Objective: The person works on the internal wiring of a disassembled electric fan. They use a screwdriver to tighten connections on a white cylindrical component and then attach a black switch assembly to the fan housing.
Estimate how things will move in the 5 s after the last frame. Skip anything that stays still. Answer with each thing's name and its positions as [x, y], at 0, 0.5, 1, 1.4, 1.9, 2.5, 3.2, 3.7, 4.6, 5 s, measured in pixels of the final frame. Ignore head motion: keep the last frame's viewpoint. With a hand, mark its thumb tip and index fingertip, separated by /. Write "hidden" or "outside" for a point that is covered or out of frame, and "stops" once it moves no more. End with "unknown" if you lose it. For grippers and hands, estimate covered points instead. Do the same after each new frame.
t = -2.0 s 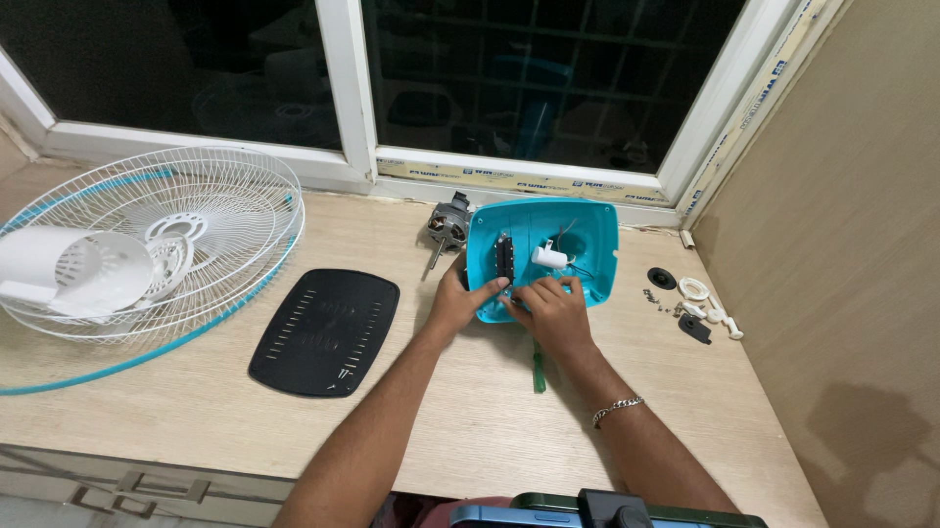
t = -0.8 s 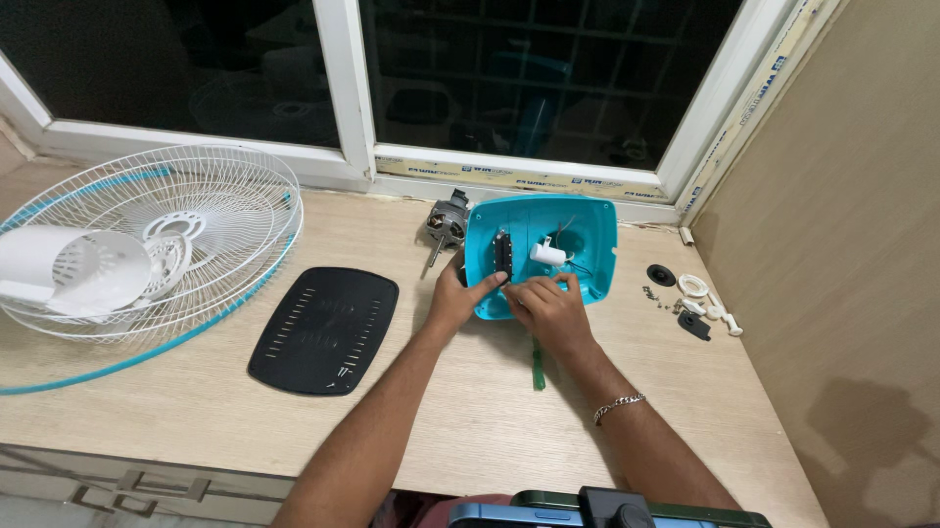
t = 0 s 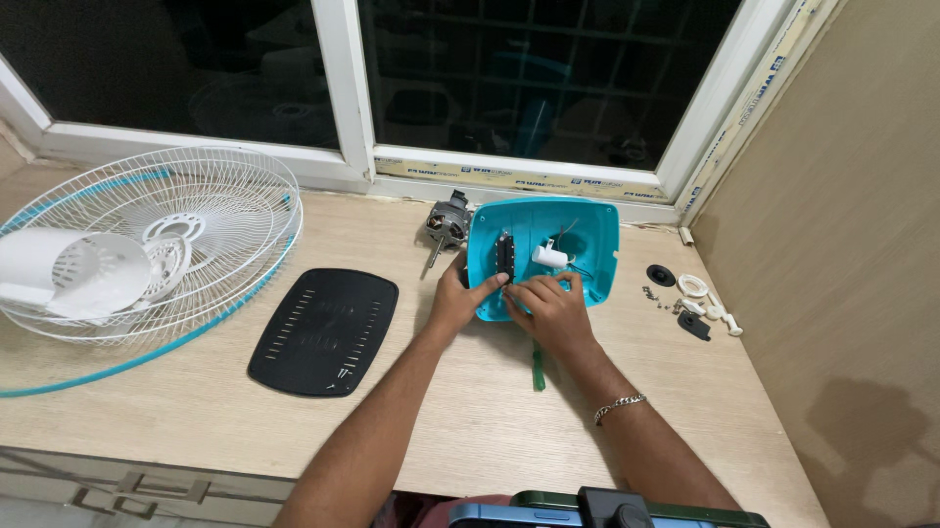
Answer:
teal plastic fan base housing: [543, 255] [540, 254] [530, 255] [532, 251] [539, 253] [527, 231] [533, 238] [533, 237] [539, 246] [539, 245]
green-handled screwdriver: [538, 365] [538, 365] [535, 360] [539, 329] [551, 277] [539, 275] [542, 286] [530, 290] stops
left hand: [504, 277]/[490, 257] [500, 276]/[483, 255] [494, 279]/[455, 241] [504, 298]/[500, 272] [508, 293]/[509, 271] [503, 278]/[496, 254] [507, 285]/[505, 259] stops
right hand: [507, 299]/[511, 290] [508, 299]/[527, 302] [524, 369]/[549, 354] [539, 330]/[532, 326] [544, 285]/[542, 277] [524, 277]/[535, 267] [530, 287]/[539, 279] [518, 296]/[522, 273] [523, 302]/[517, 284] [522, 305]/[519, 282]

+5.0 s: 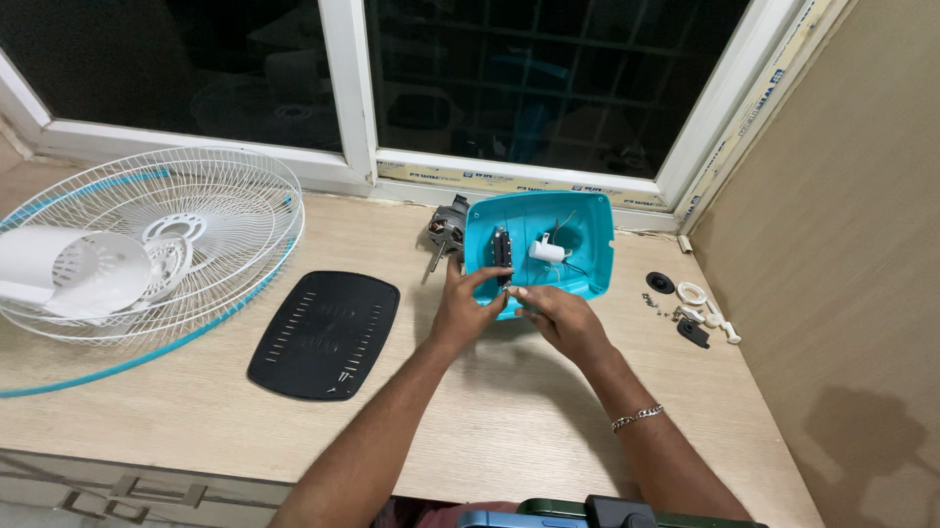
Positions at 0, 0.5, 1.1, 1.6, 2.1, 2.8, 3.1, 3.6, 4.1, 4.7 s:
right hand: [522, 311]/[519, 288] [519, 310]/[518, 297] [518, 309]/[517, 291] [526, 303]/[522, 289] [527, 304]/[525, 282] [532, 306]/[532, 282] [525, 310]/[523, 290] [530, 310]/[514, 305] [529, 306]/[528, 299] [533, 310]/[543, 290]

